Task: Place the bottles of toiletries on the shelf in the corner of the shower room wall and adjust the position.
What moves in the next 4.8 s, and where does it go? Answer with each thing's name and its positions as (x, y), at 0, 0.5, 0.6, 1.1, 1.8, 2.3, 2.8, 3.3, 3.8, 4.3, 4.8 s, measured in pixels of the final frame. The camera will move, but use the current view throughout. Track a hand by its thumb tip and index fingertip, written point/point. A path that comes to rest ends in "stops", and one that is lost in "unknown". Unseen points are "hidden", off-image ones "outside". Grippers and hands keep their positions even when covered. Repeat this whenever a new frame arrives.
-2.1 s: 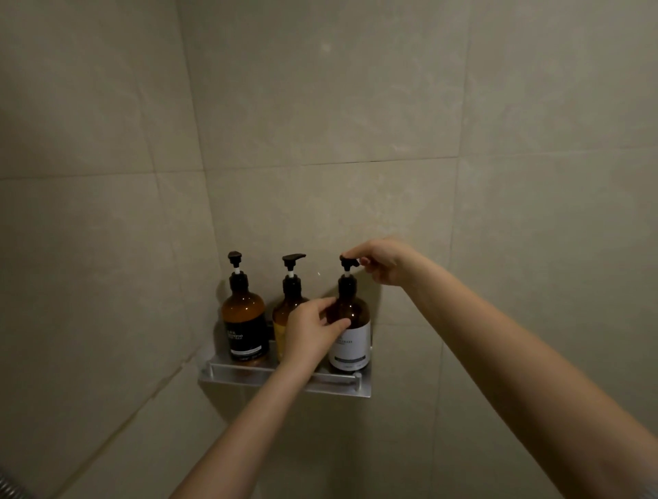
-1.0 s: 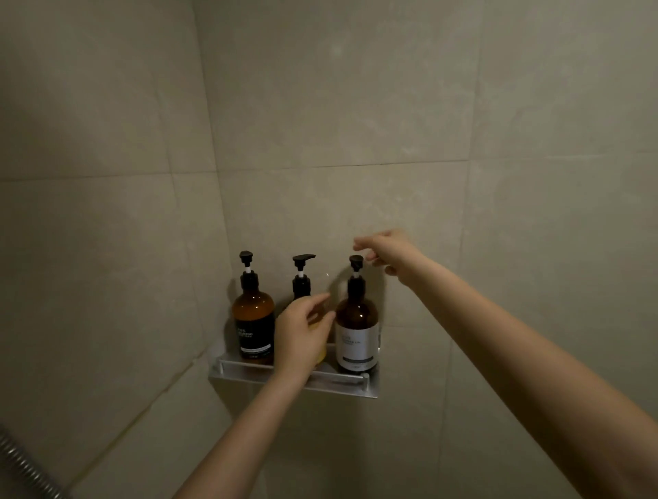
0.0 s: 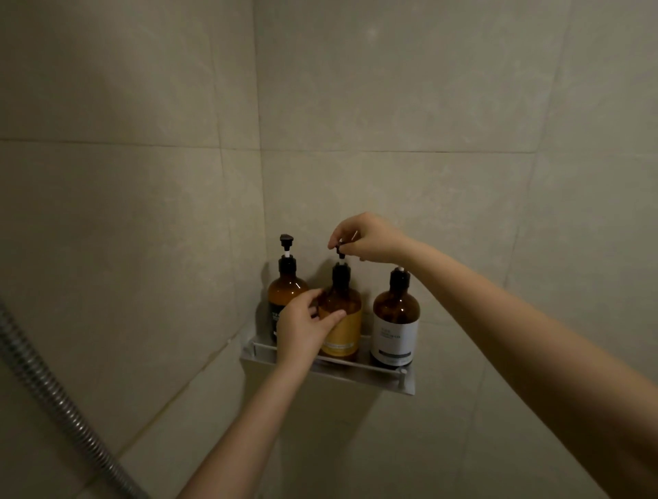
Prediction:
left hand: (342, 310)/(320, 285) (337, 303)/(322, 281) (336, 304)/(322, 281) (335, 306)/(323, 281) (278, 291)/(267, 274) (286, 311)/(268, 281) (295, 303)/(272, 281) stops
right hand: (338, 246)/(330, 249) (337, 242)/(335, 242) (342, 244)/(330, 242) (329, 239)/(342, 245) (289, 218)/(297, 225) (279, 238)/(284, 235) (277, 231)/(276, 232) (284, 233)/(280, 239) (282, 234)/(283, 240) (408, 211)/(397, 209) (379, 344)/(398, 305)

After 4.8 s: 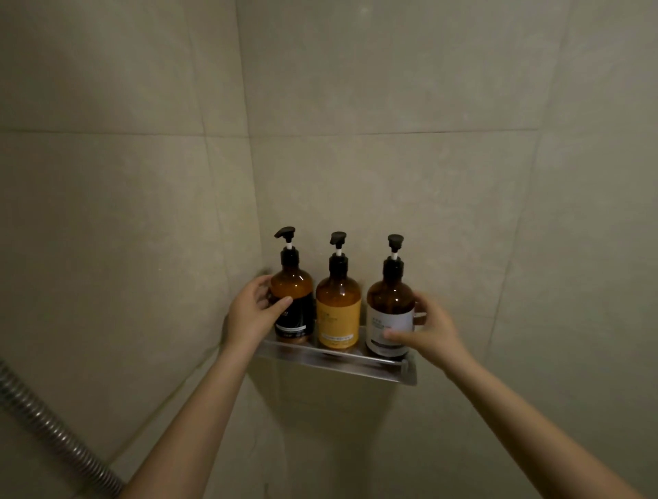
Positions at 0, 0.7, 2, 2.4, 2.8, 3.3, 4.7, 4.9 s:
left hand: (290, 299)/(270, 273) (294, 301)/(276, 275) (312, 291)/(293, 271) (304, 301)/(284, 275) (302, 300)/(279, 275) (364, 298)/(355, 273) (296, 291)/(275, 274) (299, 303)/(272, 276)
right hand: (379, 334)/(399, 293) (368, 329)/(387, 293) (311, 206)/(310, 206) (276, 227)/(289, 234) (276, 212)/(287, 225) (343, 206)/(353, 219) (388, 332)/(394, 294) (383, 330)/(393, 293)

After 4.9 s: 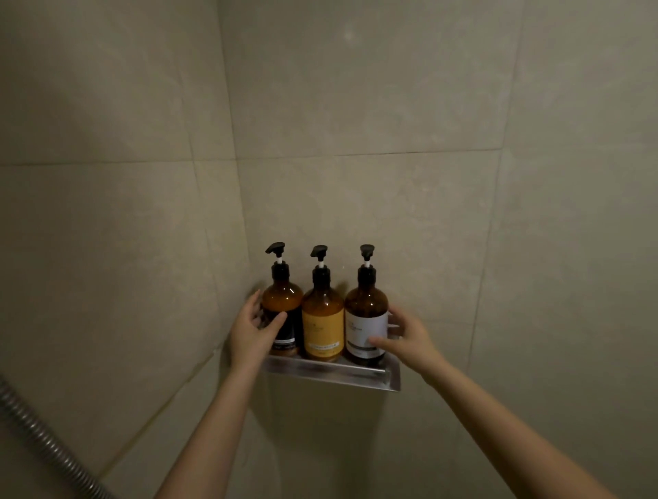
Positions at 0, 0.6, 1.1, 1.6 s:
left hand: (286, 315)/(259, 290) (279, 314)/(262, 295) (274, 301)/(263, 289) (273, 300)/(264, 289)

